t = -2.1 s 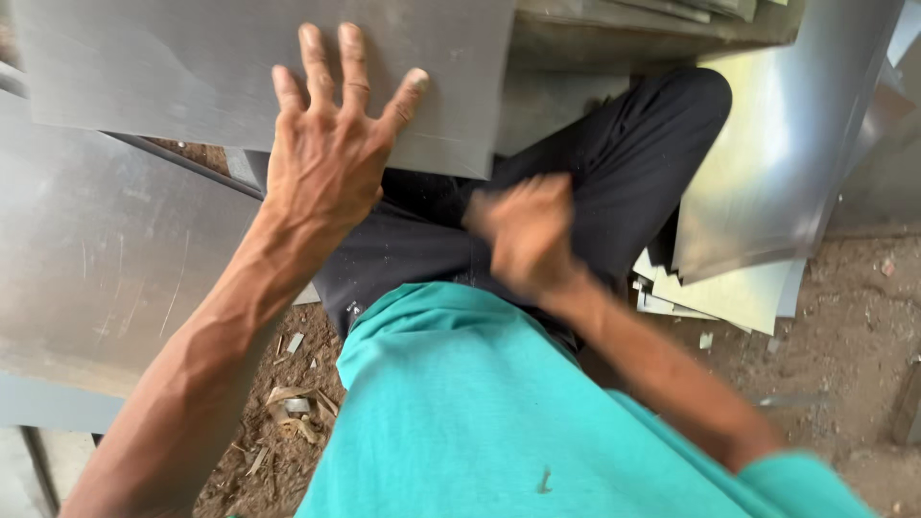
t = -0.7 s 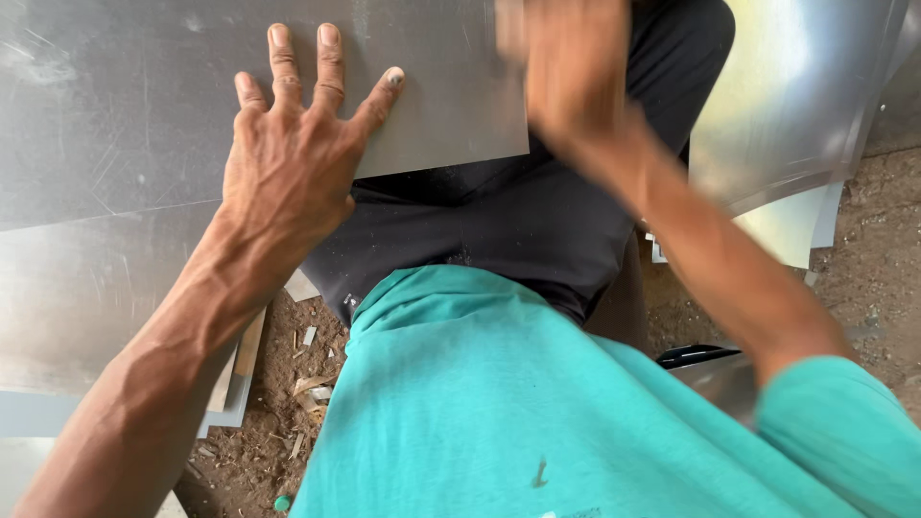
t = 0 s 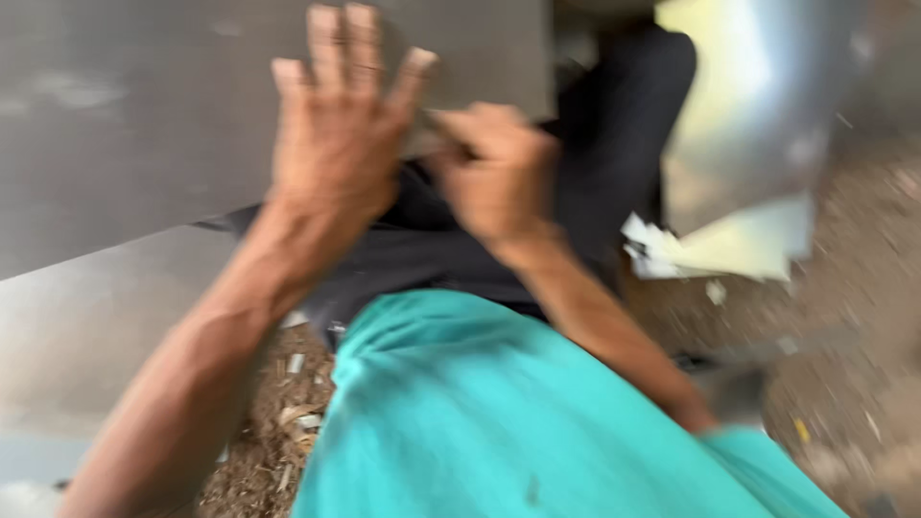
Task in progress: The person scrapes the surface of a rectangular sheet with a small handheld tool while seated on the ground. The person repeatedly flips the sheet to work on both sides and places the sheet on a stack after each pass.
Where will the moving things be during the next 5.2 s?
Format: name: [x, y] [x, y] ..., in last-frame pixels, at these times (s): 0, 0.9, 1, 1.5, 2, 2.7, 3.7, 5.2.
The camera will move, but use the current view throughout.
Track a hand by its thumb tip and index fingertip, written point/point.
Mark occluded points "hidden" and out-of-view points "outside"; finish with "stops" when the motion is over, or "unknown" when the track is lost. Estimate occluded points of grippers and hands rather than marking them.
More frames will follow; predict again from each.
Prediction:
small dark scraper tool: [427, 127] [493, 140] [557, 133] [549, 126] [567, 138] outside outside [632, 110]
rectangular gray metal sheet: [245, 101] [249, 63] [231, 72] [273, 66] [213, 34] [193, 59] [225, 101] [261, 64]
left hand: [371, 141]/[415, 48] [364, 148]/[419, 59] [365, 128]/[426, 51] [356, 125]/[420, 53] [265, 107]/[374, 57] [330, 104]/[387, 40] [310, 174]/[355, 109] [376, 165]/[426, 75]
right hand: [461, 131]/[471, 125] [498, 153]/[500, 148] [545, 139]/[552, 119] [554, 143]/[561, 126] [568, 117]/[572, 97] [512, 57]/[486, 27] outside [624, 95]/[617, 82]

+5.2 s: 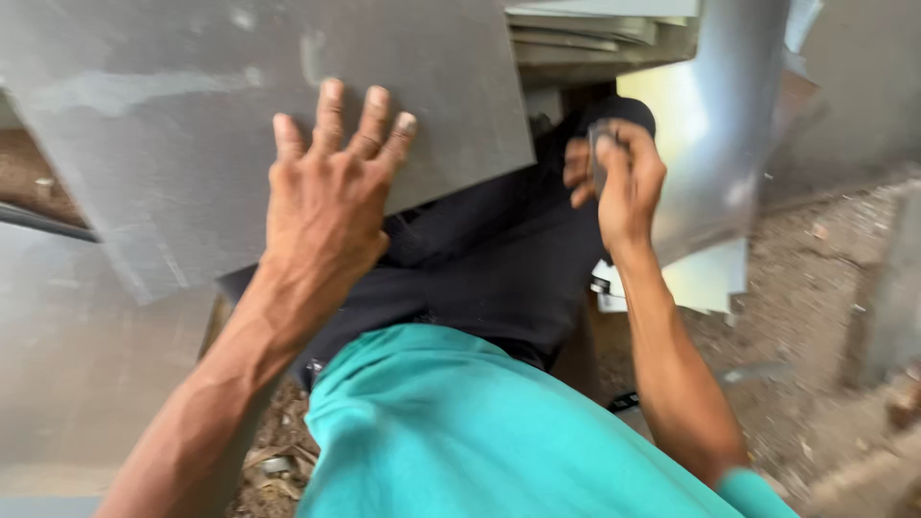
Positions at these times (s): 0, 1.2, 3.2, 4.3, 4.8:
small dark scraper tool: [597, 155] [445, 145] [436, 210] [548, 78] [529, 194]
rectangular gray metal sheet: [266, 115] [178, 136] [89, 339] stops
rectangular gray metal sheet: hidden hidden outside [279, 99] [272, 106]
left hand: [358, 201]/[409, 118] [252, 240]/[322, 161] [305, 88]/[293, 51] [384, 194]/[458, 116] [391, 195]/[459, 113]
right hand: [590, 142]/[583, 130] [464, 144]/[435, 140] [427, 219]/[409, 215] [578, 48]/[550, 43] [534, 183]/[523, 188]

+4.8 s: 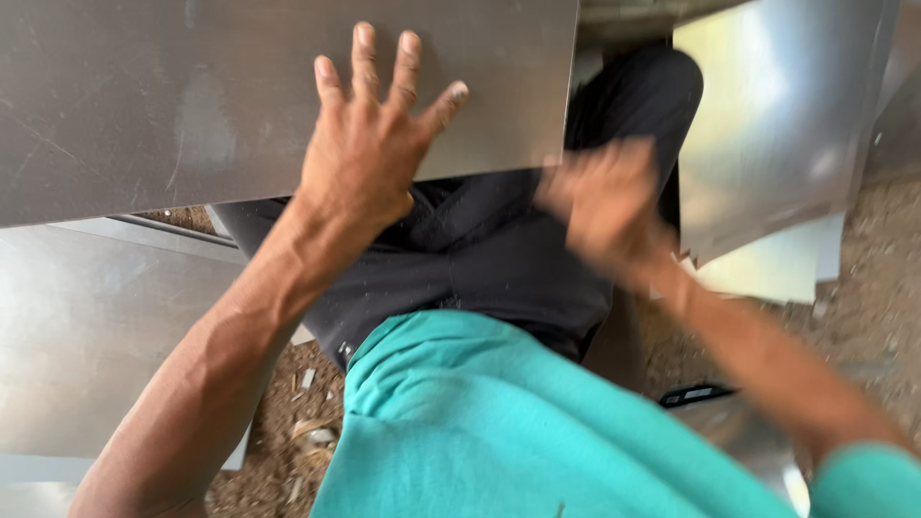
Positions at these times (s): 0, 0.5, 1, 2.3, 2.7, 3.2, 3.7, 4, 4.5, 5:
small dark scraper tool: [548, 170] [602, 84] [575, 100] [622, 133] [608, 162] [536, 26] [496, 203] [653, 169] [449, 8] hidden
rectangular gray metal sheet: [273, 94] [283, 99] [288, 99] [329, 88] [295, 72] [262, 66] [255, 52] [293, 69] [254, 108] [251, 129]
left hand: [405, 179]/[469, 84] [427, 149]/[497, 64] [430, 139]/[501, 68] [415, 130]/[502, 60] [389, 118]/[474, 68] [409, 114]/[462, 59] [389, 119]/[449, 64] [194, 205]/[299, 130] [287, 184]/[341, 120] [278, 185]/[340, 125]
right hand: [554, 157]/[541, 164] [583, 99]/[586, 86] [577, 101]/[574, 88] [622, 147]/[628, 124] [594, 150]/[596, 140] [551, 44]/[525, 29] [531, 166]/[528, 168] [649, 147]/[629, 140] outside [458, 33]/[452, 39]

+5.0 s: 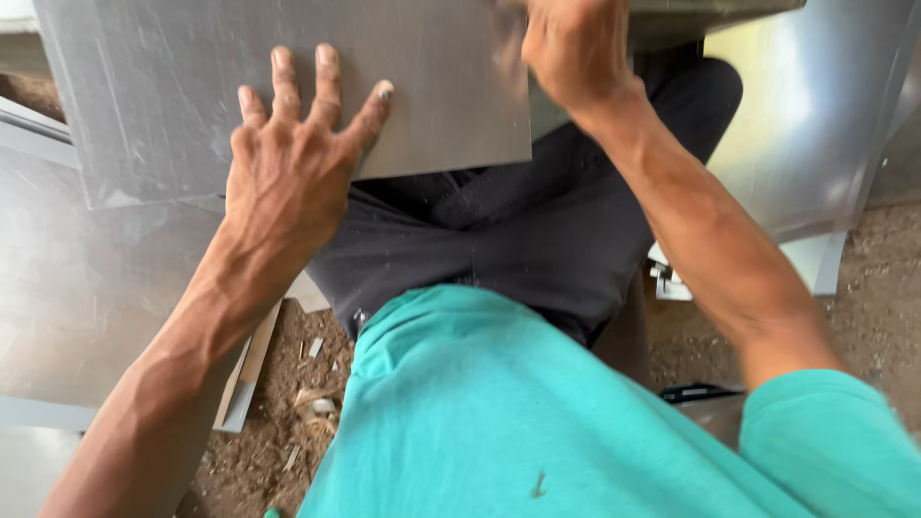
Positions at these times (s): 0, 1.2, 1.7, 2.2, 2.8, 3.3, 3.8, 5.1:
small dark scraper tool: hidden [449, 109] [578, 87] [648, 114] [568, 143] outside [450, 199] hidden
rectangular gray metal sheet: [295, 83] [333, 69] [338, 75] [334, 63] [296, 56] [226, 64] [221, 39] [273, 58]
left hand: [315, 143]/[383, 89] [385, 142]/[442, 64] [381, 148]/[439, 68] [367, 141]/[437, 61] [332, 123]/[419, 51] [337, 113]/[384, 43] [317, 105]/[378, 48] [353, 158]/[425, 75]
right hand: [515, 2]/[507, 9] [476, 89]/[486, 92] [559, 98]/[562, 88] [667, 108]/[652, 93] [558, 123]/[568, 110] [459, 22]/[443, 16] [471, 173]/[447, 175] [554, 26]/[541, 28]

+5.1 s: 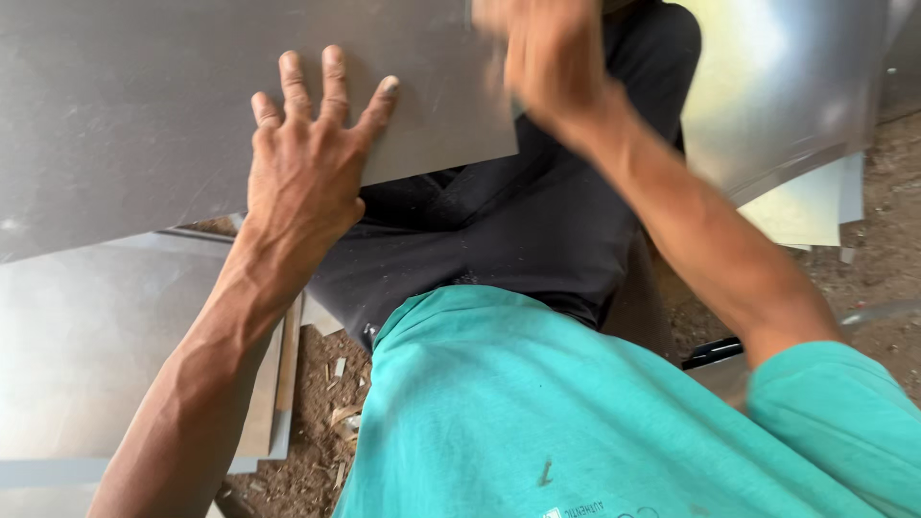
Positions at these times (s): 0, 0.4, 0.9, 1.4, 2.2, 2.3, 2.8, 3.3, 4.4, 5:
small dark scraper tool: hidden [585, 66] [599, 89] [553, 73] [543, 96] [599, 106] outside [642, 114] hidden [521, 28]
rectangular gray metal sheet: [245, 101] [282, 86] [277, 87] [279, 80] [272, 74] [251, 64] [228, 77] [283, 67] [240, 121] [281, 105]
left hand: [339, 179]/[390, 88] [395, 132]/[441, 37] [382, 118]/[433, 32] [388, 118]/[436, 22] [352, 107]/[412, 22] [323, 119]/[385, 30] [362, 89]/[400, 8] [229, 198]/[308, 119] [316, 177]/[350, 108] [358, 159]/[382, 44]
right hand: [504, 15]/[493, 19] [586, 102]/[589, 90] [592, 70]/[595, 54] [545, 56]/[555, 61] [531, 101]/[538, 108] [576, 92]/[575, 77] outside [652, 76]/[626, 64] unknown

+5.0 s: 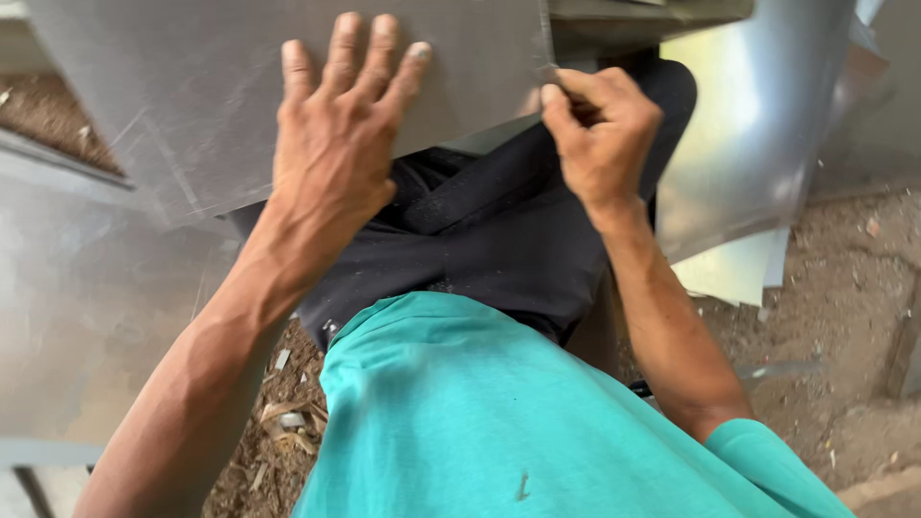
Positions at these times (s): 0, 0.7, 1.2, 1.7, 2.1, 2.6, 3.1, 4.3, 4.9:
small dark scraper tool: [548, 78] [565, 101] [591, 133] [435, 73] [472, 80] [446, 261] [515, 163] [467, 199] [669, 155]
rectangular gray metal sheet: [295, 86] [300, 82] [263, 87] [210, 89] [204, 88] [223, 71] [231, 23] [8, 253] [8, 253]
left hand: [359, 156]/[412, 54] [364, 139]/[423, 44] [312, 145]/[372, 50] [259, 136]/[325, 71] [273, 127]/[326, 70] [272, 114]/[325, 58] [200, 94]/[240, 114] outside [491, 136]/outside
right hand: [535, 87]/[541, 73] [587, 105]/[578, 105] [563, 109]/[569, 94] [466, 63]/[441, 54] [485, 62]/[466, 53] [472, 222]/[456, 229] [501, 122]/[495, 144] [455, 193]/[433, 182] [659, 148]/[668, 131]

